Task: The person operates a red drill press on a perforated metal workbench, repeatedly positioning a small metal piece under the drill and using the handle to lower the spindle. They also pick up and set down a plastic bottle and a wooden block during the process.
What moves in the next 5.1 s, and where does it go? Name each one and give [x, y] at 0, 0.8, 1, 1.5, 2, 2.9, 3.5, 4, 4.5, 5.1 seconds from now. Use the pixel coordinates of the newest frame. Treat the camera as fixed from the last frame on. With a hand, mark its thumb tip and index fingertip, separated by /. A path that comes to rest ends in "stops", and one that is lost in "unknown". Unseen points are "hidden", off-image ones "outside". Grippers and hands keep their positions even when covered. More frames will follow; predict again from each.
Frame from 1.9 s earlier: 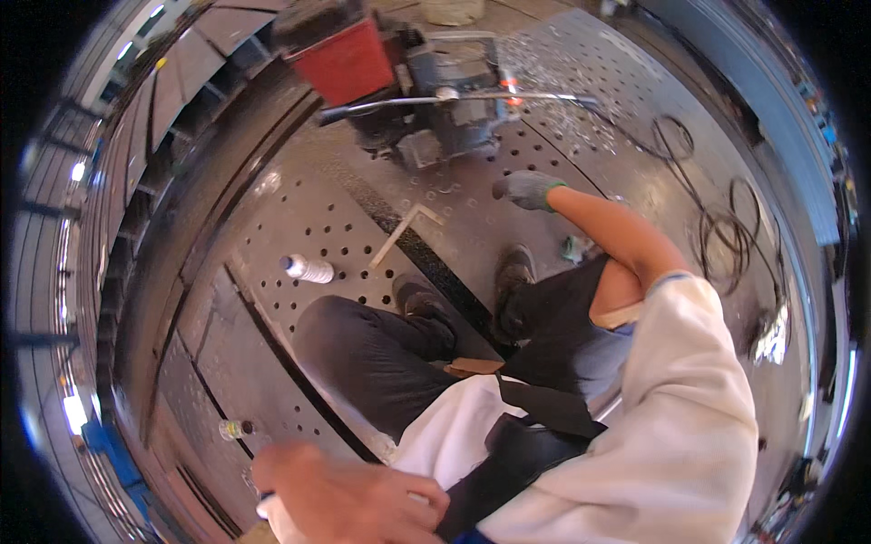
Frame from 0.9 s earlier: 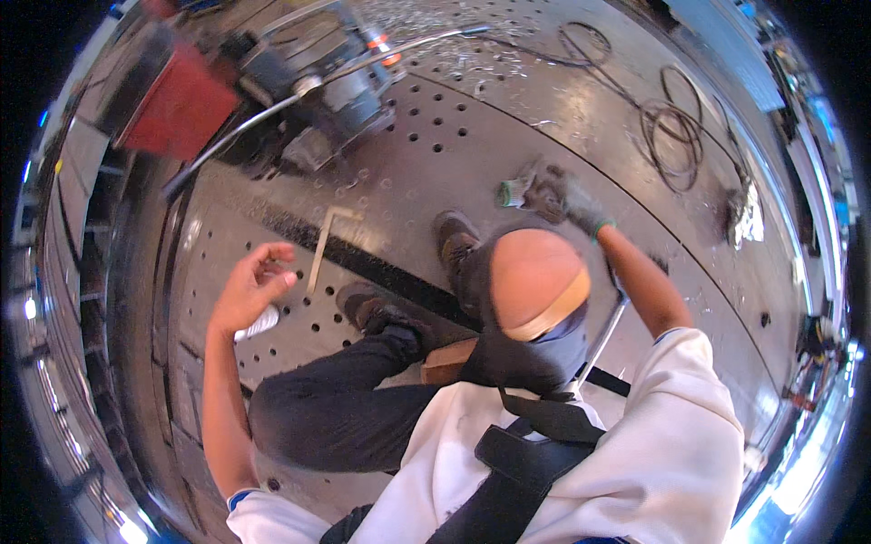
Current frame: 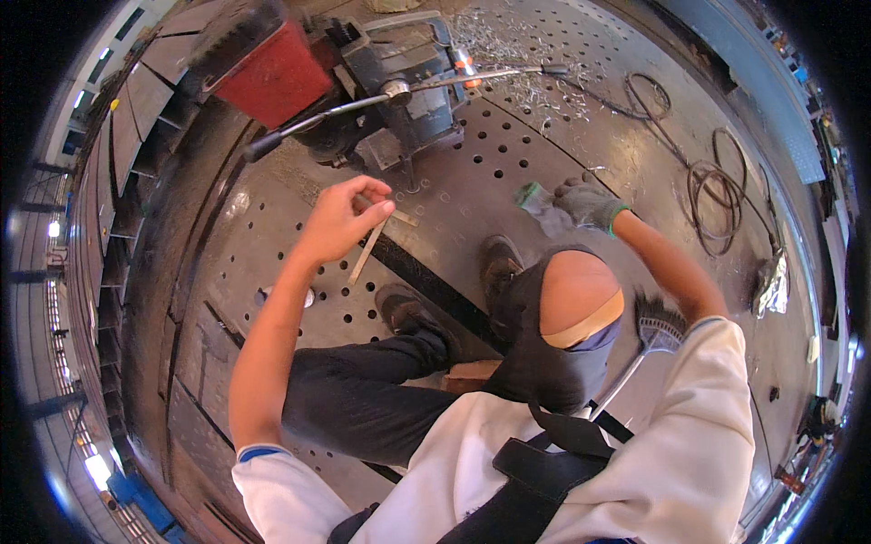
left hand: [392, 207]/[387, 193] [337, 209]/[323, 221] [340, 214]/[325, 222] [326, 204]/[310, 212] [347, 224]/[336, 228] [248, 192]/[299, 176] [242, 177]/[305, 158] [198, 182]/[216, 158] [173, 156]/[200, 117] [148, 178]/[191, 133]
right hand: [571, 218]/[560, 205] [397, 223]/[378, 207] [390, 230]/[365, 214] [395, 206]/[376, 202] [408, 200]/[386, 183] [315, 196]/[305, 204] [303, 195]/[289, 201] [247, 202]/[238, 213] [241, 170]/[250, 199] [198, 228]/[206, 231]

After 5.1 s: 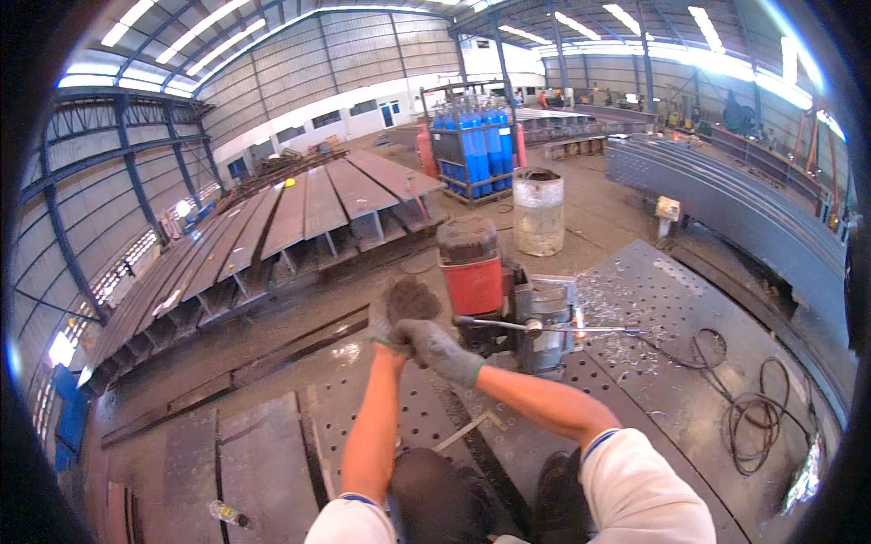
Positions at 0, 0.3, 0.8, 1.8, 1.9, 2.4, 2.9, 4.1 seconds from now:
three-spoke drill press feed handle: [533, 326] [533, 326] [533, 326] [533, 326] [533, 326] [527, 330] [526, 338] [562, 325]
left hand: [376, 282]/[409, 279] [372, 231]/[426, 228] [379, 199]/[427, 182] [393, 235]/[410, 229] [377, 255]/[393, 247] [643, 306]/[637, 296] [651, 328]/[650, 324] [666, 328]/[664, 326]
right hand: [399, 336]/[396, 342] [415, 306]/[409, 306] [457, 270]/[449, 288] [588, 308]/[582, 288] [606, 333]/[601, 317] [553, 381]/[551, 384] [591, 368]/[590, 369] [588, 378]/[586, 380]

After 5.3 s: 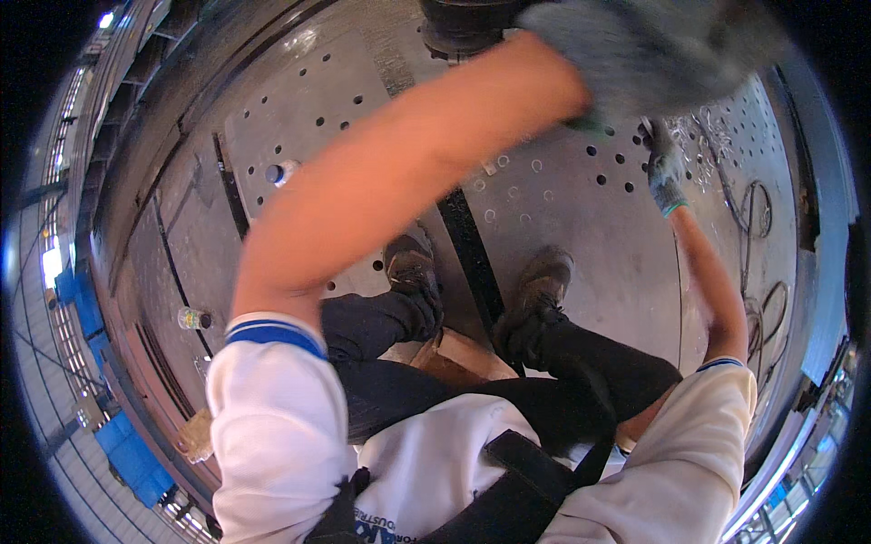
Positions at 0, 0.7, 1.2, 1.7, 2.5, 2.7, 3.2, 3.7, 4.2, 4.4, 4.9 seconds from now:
white plastic bottle with blue cap: [283, 173] [283, 173] [283, 173] [283, 173] [283, 173] [283, 173] [283, 173] [283, 173] [314, 175] [342, 197] [419, 233]
three-spoke drill press feed handle: hidden [597, 44] [598, 46] [615, 53] [585, 48] [591, 51] [628, 74] [594, 46] [595, 46] [581, 50] [562, 81]
right hand: [651, 131]/[648, 126] [700, 133]/[699, 120] [709, 133]/[710, 123] [483, 119]/[479, 118] [447, 64]/[412, 85] [390, 69]/[390, 87] [489, 119]/[478, 128] [687, 126]/[688, 128] [689, 113]/[687, 107] [583, 9]/outside [363, 16]/[304, 20]

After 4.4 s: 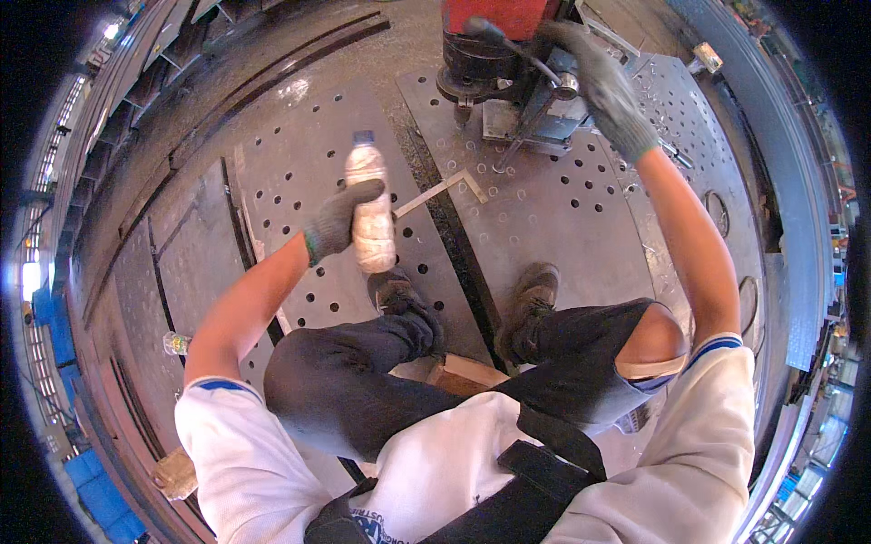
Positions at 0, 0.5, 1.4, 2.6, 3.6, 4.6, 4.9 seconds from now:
white plastic bottle with blue cap: [370, 204] [436, 240] [447, 230] stops
three-spoke drill press feed handle: [565, 86] [556, 105] [542, 95] hidden [567, 81] stops
left hand: [378, 185]/[385, 193] [452, 224]/[449, 225] [466, 212]/[462, 222] [472, 205]/[472, 220] [466, 213]/[465, 227] stops
right hand: [566, 57]/[551, 35] [422, 50]/[376, 43] [427, 60]/[380, 56] [414, 57]/[372, 45] [388, 55]/[372, 54] stops

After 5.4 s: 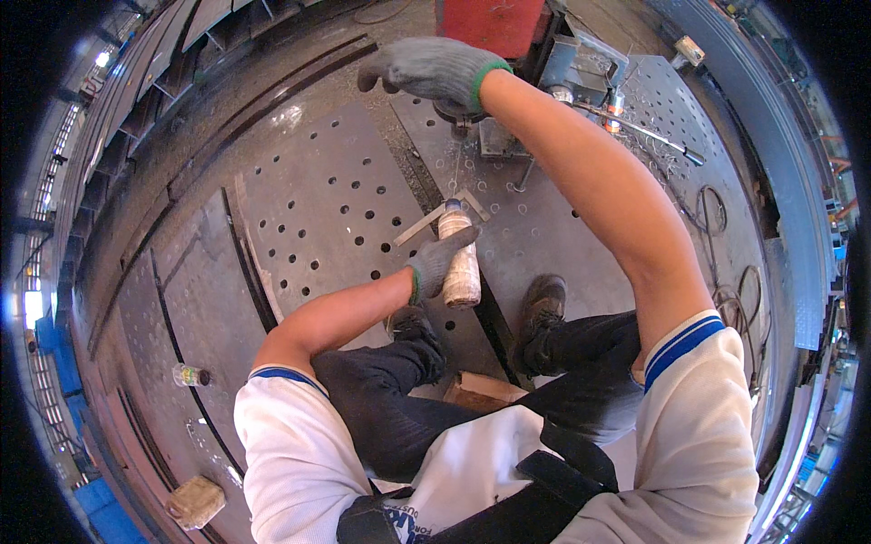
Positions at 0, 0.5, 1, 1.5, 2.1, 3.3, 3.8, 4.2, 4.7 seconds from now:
left hand: [473, 232]/[469, 246] [472, 231]/[469, 247] [466, 231]/[464, 246] [466, 231]/[464, 244] [464, 232]/[462, 243] [474, 226]/[471, 220] [479, 221]/[475, 230] [477, 219]/[474, 234] [473, 226]/[469, 239]
right hand: [396, 77]/[361, 79] [409, 81]/[391, 75] [725, 101]/[718, 109] [714, 70]/[716, 88] outside/[608, 7] [379, 97]/[377, 93] [425, 94]/[374, 86] [409, 89]/[372, 83] [402, 84]/[374, 82]

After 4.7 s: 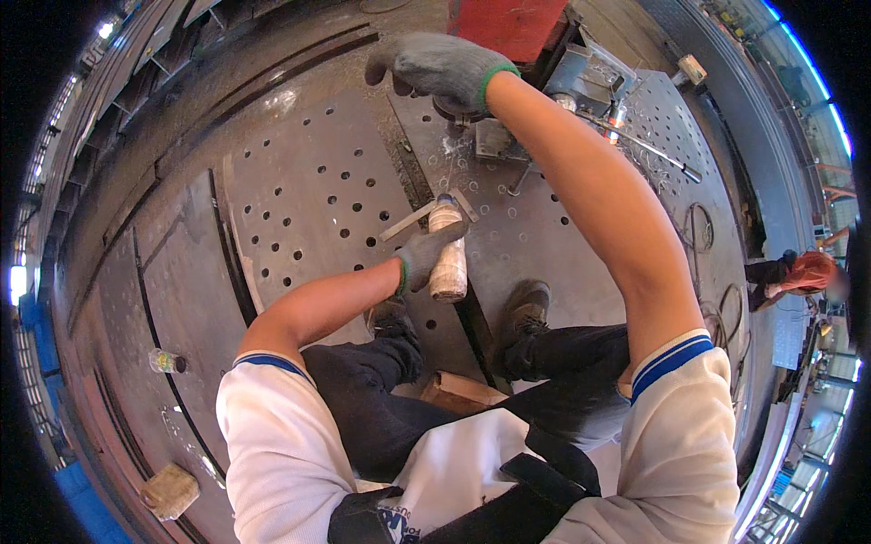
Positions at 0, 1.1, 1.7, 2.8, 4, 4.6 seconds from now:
right hand: [408, 77]/[379, 72] [424, 77]/[377, 71] [438, 86]/[377, 72] [384, 76]/[381, 73] [383, 84]/[383, 81] [376, 76]/[367, 74]

